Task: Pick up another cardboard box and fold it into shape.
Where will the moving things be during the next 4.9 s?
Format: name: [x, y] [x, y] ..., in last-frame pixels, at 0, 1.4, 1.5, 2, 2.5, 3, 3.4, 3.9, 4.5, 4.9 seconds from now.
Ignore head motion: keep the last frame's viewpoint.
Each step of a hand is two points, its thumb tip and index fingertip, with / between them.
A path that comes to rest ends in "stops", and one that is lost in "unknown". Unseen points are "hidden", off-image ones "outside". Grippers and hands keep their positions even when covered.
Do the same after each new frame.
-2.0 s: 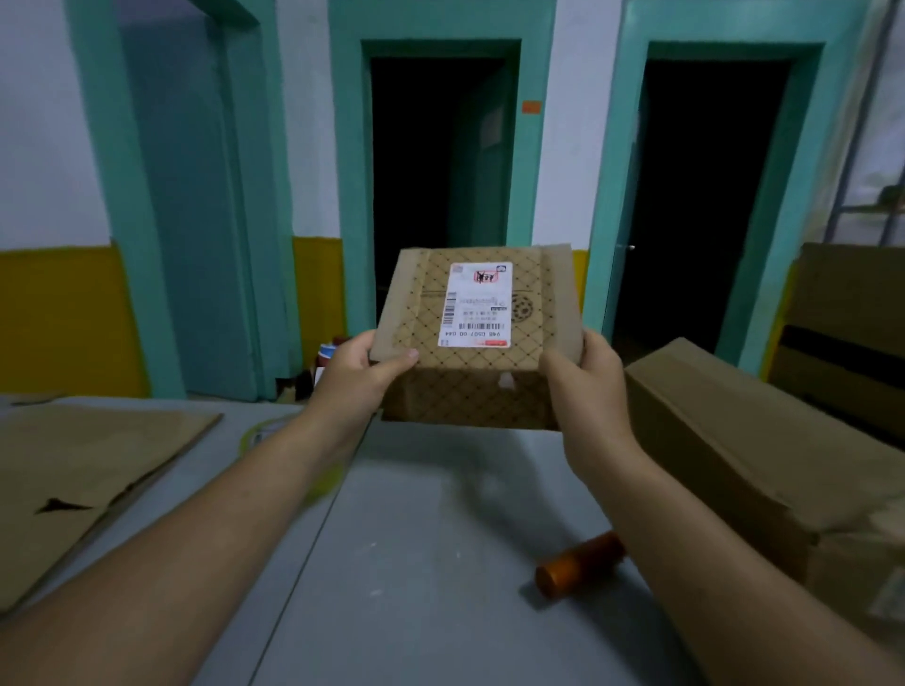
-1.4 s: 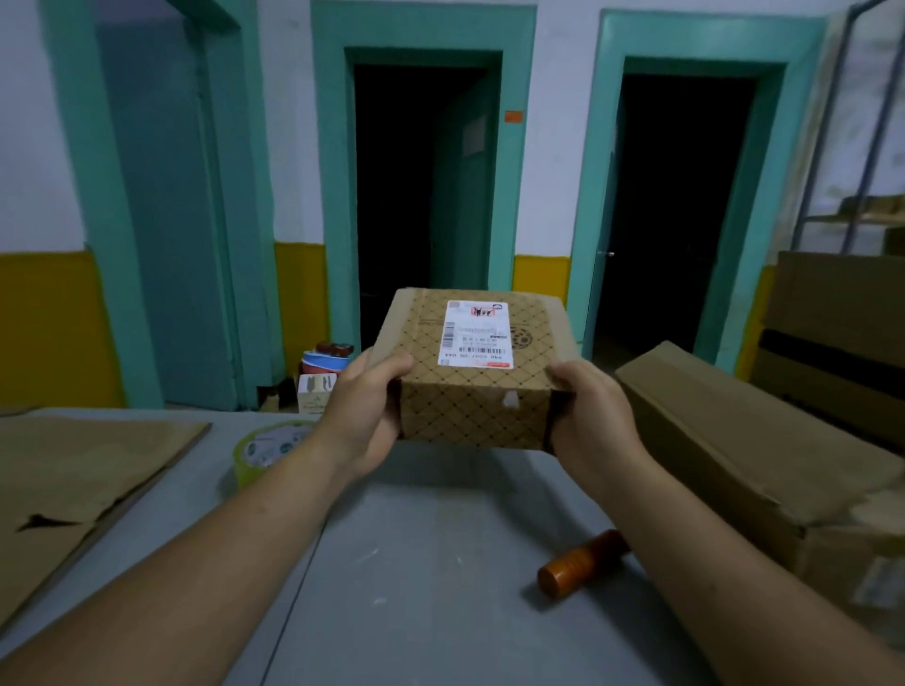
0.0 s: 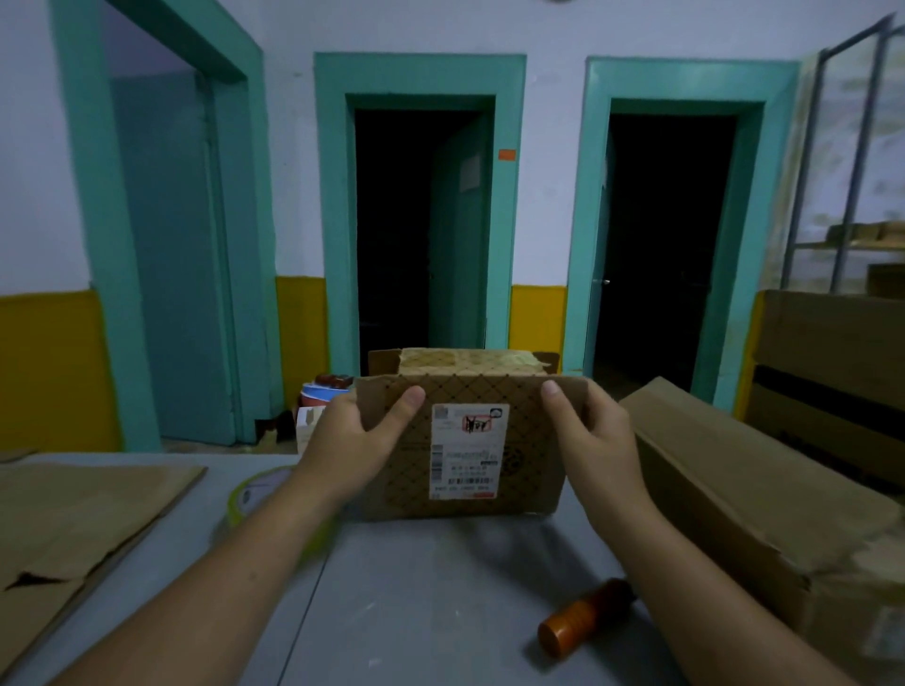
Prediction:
small patterned cardboard box with shipping label: [464, 438] [466, 460] [469, 451] [463, 445] [461, 443] [467, 435] [453, 435] [446, 425] [462, 458] [465, 459]
left hand: [416, 392]/[416, 401] [380, 356]/[393, 403] [382, 356]/[411, 387] [410, 394]/[405, 399] [401, 400]/[410, 399] [406, 375]/[405, 383] [350, 362]/[369, 372] [360, 357]/[413, 370] [409, 362]/[421, 346] [482, 417]/[449, 329]
right hand: [548, 390]/[540, 387] [561, 373]/[537, 384] [569, 367]/[541, 381] [540, 403]/[525, 415] [531, 405]/[527, 398] [545, 405]/[550, 385] [547, 413]/[525, 407] [513, 415]/[520, 369] [454, 476]/[486, 370] [455, 482]/[501, 355]

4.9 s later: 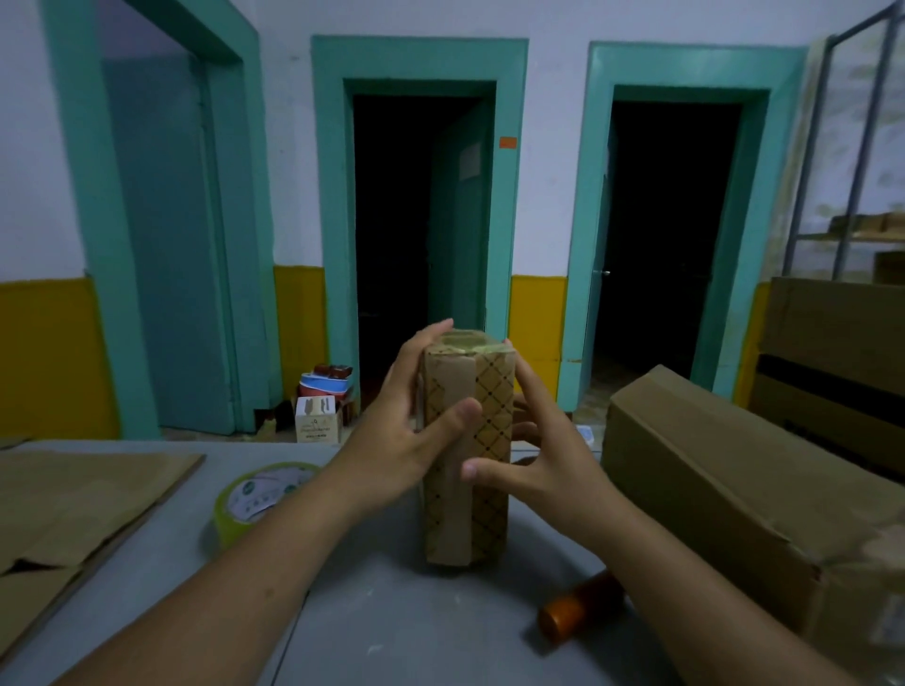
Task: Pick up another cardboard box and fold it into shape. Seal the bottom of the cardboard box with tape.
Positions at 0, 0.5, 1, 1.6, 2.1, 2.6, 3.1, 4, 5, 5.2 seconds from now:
small patterned cardboard box with shipping label: [467, 447] [465, 446] [464, 444] [463, 449] [463, 447] [463, 448] [463, 443] [446, 437] stops
yellow-green roll of packing tape: [267, 505] [267, 505] [267, 505] [267, 505] [267, 505] [267, 505] [267, 505] [267, 505] [291, 448] [278, 535]
left hand: [484, 403]/[450, 315] [456, 394]/[451, 334] [469, 429]/[448, 339] [466, 432]/[446, 334] [467, 431]/[447, 335] [466, 431]/[446, 336] [466, 421]/[447, 342] [416, 369]/[410, 303] [298, 477]/[318, 477] [293, 539]/[319, 516]
right hand: [456, 469]/[503, 341] [476, 457]/[502, 347] [473, 457]/[499, 351] [467, 464]/[499, 346] [472, 457]/[501, 347] [468, 460]/[501, 345] [462, 453]/[498, 352] [446, 437]/[463, 318] [310, 461]/[349, 337] [317, 509]/[330, 421]

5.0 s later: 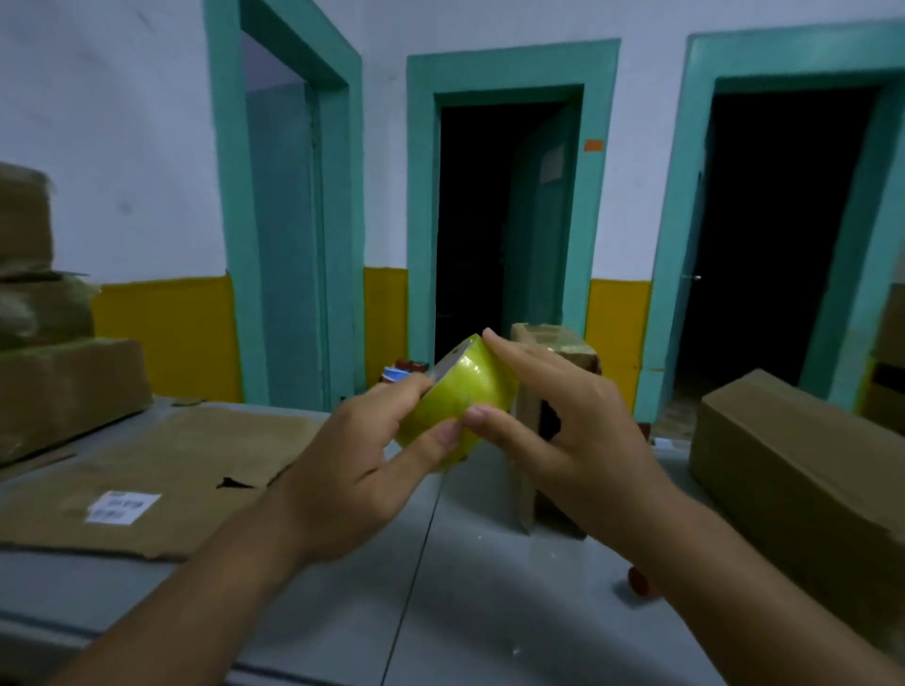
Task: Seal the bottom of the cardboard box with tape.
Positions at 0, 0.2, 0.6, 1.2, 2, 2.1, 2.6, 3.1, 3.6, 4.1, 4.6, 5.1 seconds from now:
yellow-green roll of packing tape: [457, 400] [443, 460] [420, 537] [416, 539] [427, 548] [428, 550] [430, 549] [431, 552] [447, 541] [438, 537] [420, 533] [422, 530]
left hand: [461, 421]/[467, 427] [450, 468]/[463, 458] [441, 549]/[454, 510] [427, 541]/[449, 514] [441, 557]/[456, 526] [439, 564]/[460, 527] [434, 564]/[455, 535] [438, 571]/[457, 535] [447, 561]/[484, 504] [428, 541]/[436, 484] [434, 539]/[420, 483] [434, 547]/[423, 486]
right hand: [471, 410]/[485, 325] [471, 447]/[465, 390] [462, 486]/[444, 453] [463, 532]/[451, 502] [476, 521]/[466, 515] [473, 523]/[461, 516] [478, 527]/[471, 526] [474, 525]/[463, 519] [437, 553]/[449, 467] [468, 552]/[464, 482] [456, 555]/[463, 497] [475, 507]/[461, 495]

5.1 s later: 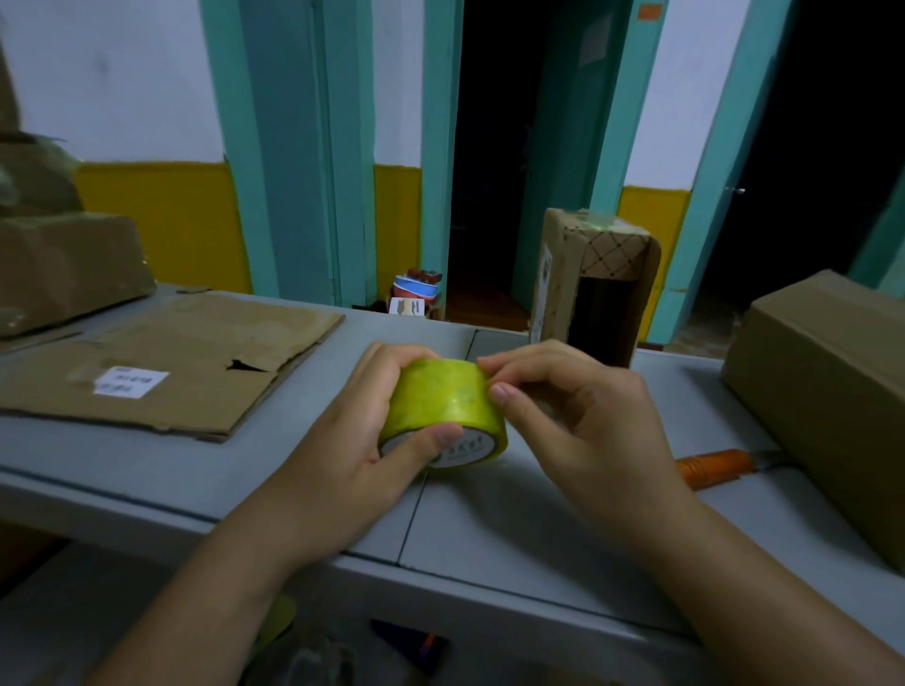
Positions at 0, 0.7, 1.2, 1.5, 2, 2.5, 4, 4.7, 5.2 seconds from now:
yellow-green roll of packing tape: [443, 414] [444, 413] [449, 422] [451, 423] [446, 417] [447, 416] [445, 415] [454, 417] [497, 356]
left hand: [459, 426]/[449, 363] [461, 430]/[452, 364] [473, 448]/[465, 377] [474, 451]/[467, 380] [467, 438]/[461, 372] [470, 428]/[457, 369] [458, 430]/[450, 367] [471, 369]/[460, 368] [542, 250]/[536, 330]
right hand: [503, 392]/[487, 379] [507, 396]/[492, 376] [511, 405]/[501, 405] [505, 401]/[508, 411] [510, 399]/[498, 379] [503, 392]/[497, 393] [510, 396]/[499, 386] [494, 382]/[491, 380] [541, 332]/[538, 346]

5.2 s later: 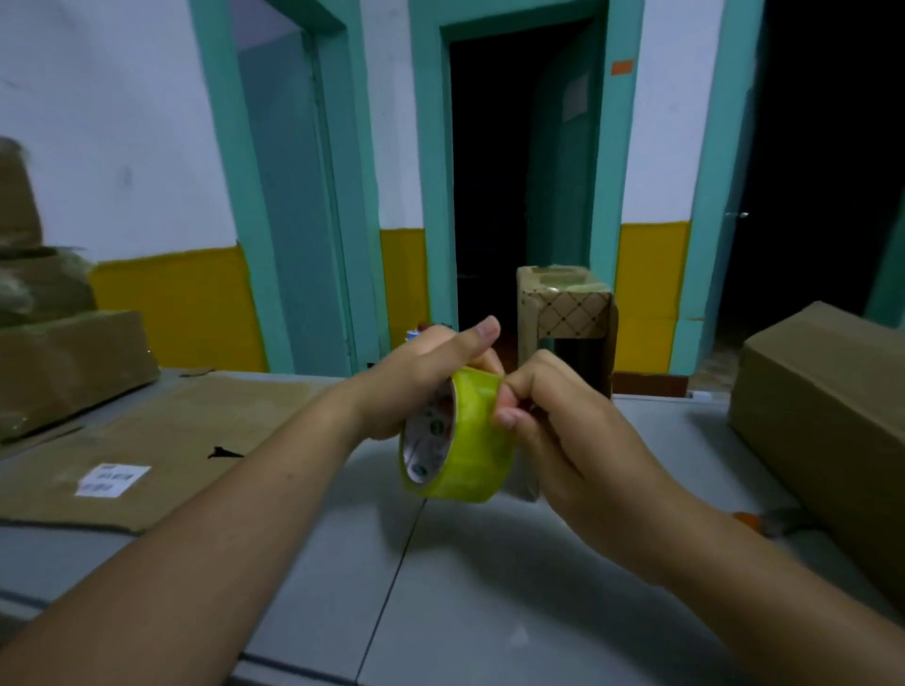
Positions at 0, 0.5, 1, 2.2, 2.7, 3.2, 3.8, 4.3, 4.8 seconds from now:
yellow-green roll of packing tape: [457, 434] [445, 452] [446, 455] [451, 496] [459, 513] [433, 519] [446, 521] stops
left hand: [495, 321]/[500, 401] [475, 344]/[475, 420] [477, 351]/[488, 413] [465, 408]/[462, 446] [462, 487]/[499, 450] [457, 494]/[488, 475] [459, 480]/[489, 465] stops
right hand: [496, 407]/[496, 421] [487, 433]/[487, 419] [484, 439]/[490, 411] [512, 394]/[540, 365] [520, 376]/[542, 338] [569, 360]/[594, 328] [552, 380]/[582, 323] [557, 366]/[592, 318] [498, 435]/[515, 391]

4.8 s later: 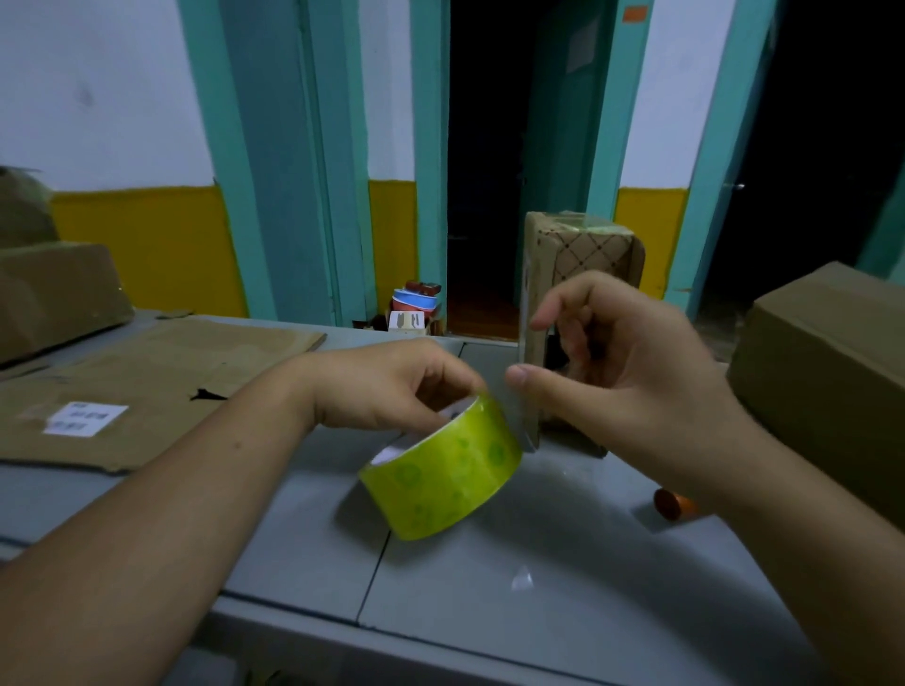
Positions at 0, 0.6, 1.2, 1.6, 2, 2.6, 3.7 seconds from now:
yellow-green roll of packing tape: [441, 465] [421, 422] [411, 385] [415, 383] [413, 389] [433, 421] [431, 434]
left hand: [464, 432]/[493, 418] [436, 402]/[462, 386] [426, 382]/[442, 361] [428, 379]/[446, 351] [432, 379]/[448, 354] [471, 408]/[507, 373] [487, 410]/[511, 385]
right hand: [516, 375]/[534, 330] [524, 403]/[524, 413] [507, 531]/[461, 434] [520, 584]/[458, 474] [506, 568]/[448, 480] [482, 422]/[460, 352] [472, 455]/[483, 399]

